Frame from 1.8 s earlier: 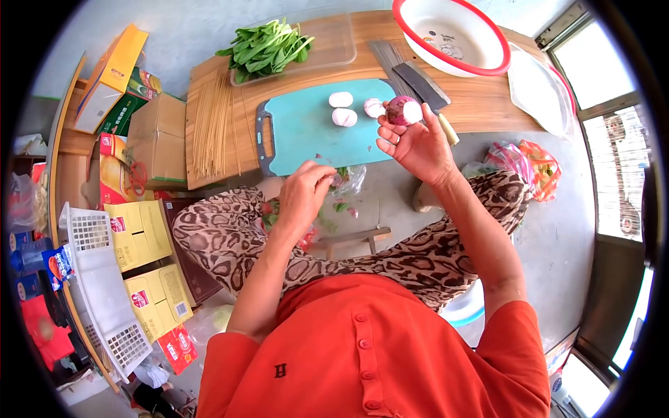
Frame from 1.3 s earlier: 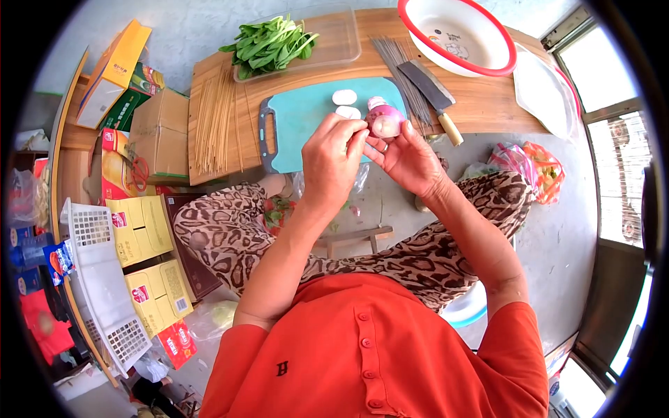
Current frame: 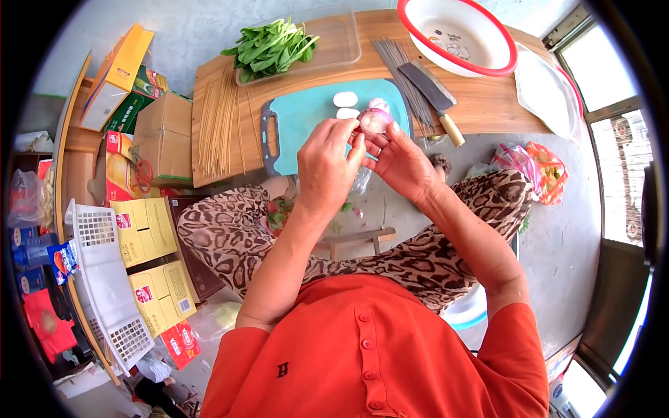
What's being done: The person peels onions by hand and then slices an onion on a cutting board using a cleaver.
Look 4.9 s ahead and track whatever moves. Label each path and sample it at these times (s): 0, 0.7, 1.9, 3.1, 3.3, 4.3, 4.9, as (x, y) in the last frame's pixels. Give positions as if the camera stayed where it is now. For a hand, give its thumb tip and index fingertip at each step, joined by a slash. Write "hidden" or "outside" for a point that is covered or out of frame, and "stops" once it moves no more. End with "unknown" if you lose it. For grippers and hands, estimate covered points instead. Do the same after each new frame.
red onion half: (374, 122) (376, 124) (363, 140) (363, 147) (363, 146) (366, 149) (370, 149)
left hand: (358, 136)/(356, 125) (356, 136)/(357, 121) (351, 138)/(345, 138) (346, 141)/(344, 135) (351, 144)/(345, 142) (326, 125)/(322, 126) (320, 188)/(316, 185)
right hand: (395, 120)/(365, 118) (394, 124)/(366, 118) (363, 138)/(358, 134) (358, 150)/(358, 138) (363, 142)/(357, 137) (368, 143)/(356, 136) (373, 141)/(362, 133)

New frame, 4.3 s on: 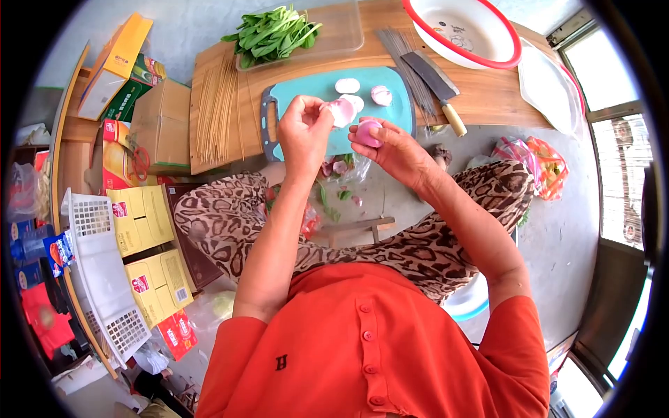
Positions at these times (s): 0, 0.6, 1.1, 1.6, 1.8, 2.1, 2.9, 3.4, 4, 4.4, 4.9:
red onion half: (369, 134) (373, 134) (360, 159) (357, 154) (354, 148) (352, 146) (353, 153) (352, 147) (385, 124) (386, 79) (374, 75)
left hand: (329, 109)/(325, 110) (320, 174)/(316, 172) (352, 160)/(356, 142) (343, 154)/(355, 140) (342, 154)/(349, 135) (345, 153)/(349, 129) (344, 151)/(350, 132) (332, 140)/(338, 133) (327, 173)/(330, 175) (340, 139)/(338, 131) (366, 116)/(340, 82)
right hand: (372, 128)/(360, 121) (377, 126)/(365, 118) (352, 181)/(349, 121) (348, 175)/(352, 121) (349, 160)/(358, 119) (352, 149)/(354, 120) (351, 150)/(347, 131) (356, 146)/(348, 129) (391, 117)/(381, 112) (381, 79)/(388, 64) (377, 80)/(385, 60)

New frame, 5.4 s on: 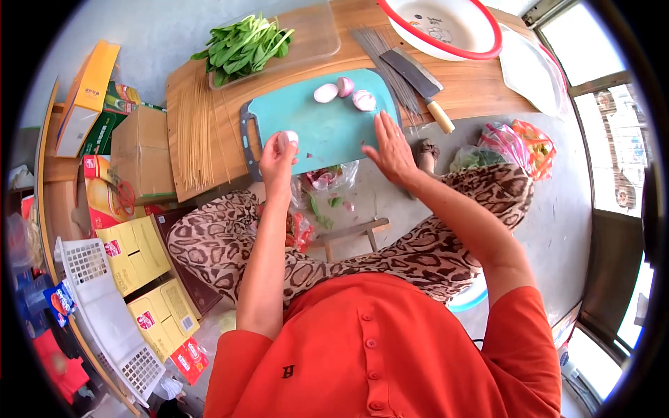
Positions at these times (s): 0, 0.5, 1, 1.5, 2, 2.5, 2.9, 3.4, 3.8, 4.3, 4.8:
red onion half: (290, 139) (265, 163) (298, 152) (289, 123) stops
red onion half: (364, 100) (364, 100) (364, 100) (364, 100) (360, 99) (359, 126) (363, 129) (354, 133) (344, 134) (355, 133) (355, 135)
left hand: (292, 141)/(284, 133) (265, 166)/(262, 155) (313, 171)/(289, 133) (297, 130)/(278, 110) (299, 137)/(287, 117) (342, 137)/(340, 129) (345, 135)/(341, 130) (331, 135)/(329, 133) (342, 147)/(334, 122) (342, 153)/(338, 129) (344, 144)/(333, 129)
right hand: (365, 148)/(379, 116) (315, 178)/(307, 140) (335, 161)/(321, 150) (373, 114)/(383, 88) (361, 95)/(353, 96) (354, 146)/(353, 107) (351, 150)/(364, 108) (346, 159)/(355, 107) (353, 149)/(348, 120) (359, 145)/(355, 120) (359, 149)/(354, 115)

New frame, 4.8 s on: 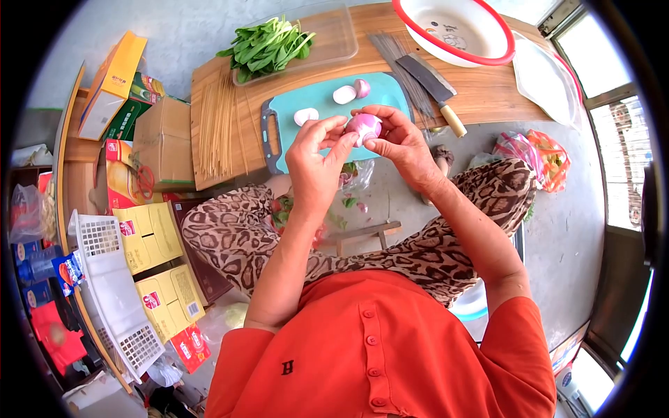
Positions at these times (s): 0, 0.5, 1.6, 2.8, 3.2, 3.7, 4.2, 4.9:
red onion half: (364, 129) (365, 133) (365, 137) (357, 106) stops
left hand: (353, 136)/(344, 122) (351, 133)/(349, 129) (345, 141)/(345, 135) (290, 136)/(282, 132) (206, 185)/(199, 169) (258, 261)/(257, 255) (250, 238)/(250, 233) (255, 233)/(258, 230)
right hand: (367, 141)/(364, 111) (378, 145)/(365, 112) (383, 136)/(360, 130) (388, 114)/(395, 100) (405, 123)/(409, 105) (377, 161)/(363, 143) (375, 165)/(360, 149) (372, 169)/(357, 154)

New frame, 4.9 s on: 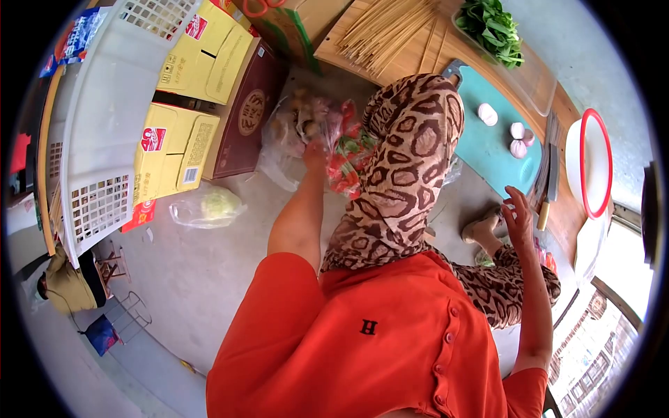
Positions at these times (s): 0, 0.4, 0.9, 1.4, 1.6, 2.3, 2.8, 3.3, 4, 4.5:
red onion half: (487, 114) (487, 114) (487, 114) (487, 114) (487, 114) (487, 114) (483, 125) (479, 137) stops
cleaver with wooden handle: (551, 180) (551, 180) (551, 180) (551, 180) (551, 180) (551, 179) (555, 184) (515, 179) (503, 173) (501, 171)
left hand: (319, 141)/(322, 140) (366, 133)/(361, 116) (338, 119)/(329, 104) (490, 106)/(476, 57) (529, 241)/(555, 231) (479, 124)/(497, 103) (485, 136)/(478, 119) (479, 139)/(472, 128) (483, 140)/(472, 131) (486, 139)/(473, 132)
right hand: (505, 206)/(507, 187) (503, 208)/(504, 189) (512, 208)/(516, 188) (559, 201)/(541, 182) (540, 203)/(525, 177) (541, 206)/(549, 202) (548, 214)/(559, 205) (514, 225)/(521, 215) (503, 217)/(511, 210) (504, 215)/(510, 207)

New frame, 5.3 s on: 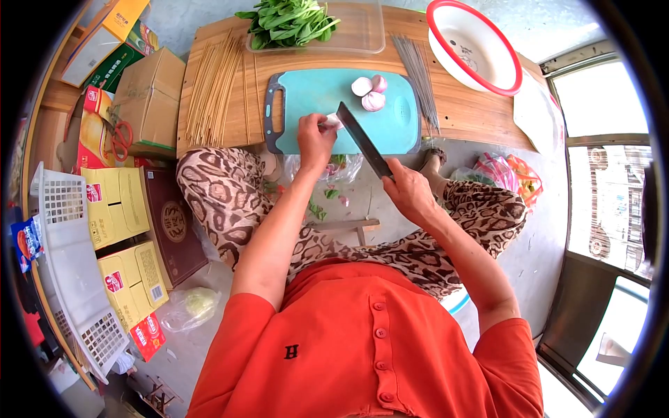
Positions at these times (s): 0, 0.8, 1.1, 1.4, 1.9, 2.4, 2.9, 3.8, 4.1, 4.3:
red onion half: (330, 122) (334, 129) (335, 127) (329, 124) (321, 125) (318, 100) (304, 88) stops
red onion half: (362, 87) (362, 87) (362, 87) (362, 87) (362, 87) (362, 87) (360, 87) (338, 121) stops
cleaver with wooden handle: (364, 141) (378, 145) (374, 145) (364, 144) (350, 139) (380, 129) (409, 126) (372, 129) (362, 127) (357, 129)
left hand: (333, 130)/(324, 121) (326, 129)/(320, 115) (330, 131)/(324, 127) (327, 127)/(321, 126) (317, 121)/(315, 124) (321, 111)/(311, 101) (360, 89)/(349, 81) (332, 127)/(328, 117) stops
right hand: (387, 181)/(390, 169) (396, 182)/(403, 174) (394, 185)/(399, 175) (386, 184)/(389, 174) (377, 176)/(377, 163) (397, 169)/(402, 160) (419, 165)/(421, 153) (391, 171)/(395, 161) (382, 167)/(386, 155) (378, 168)/(383, 159)

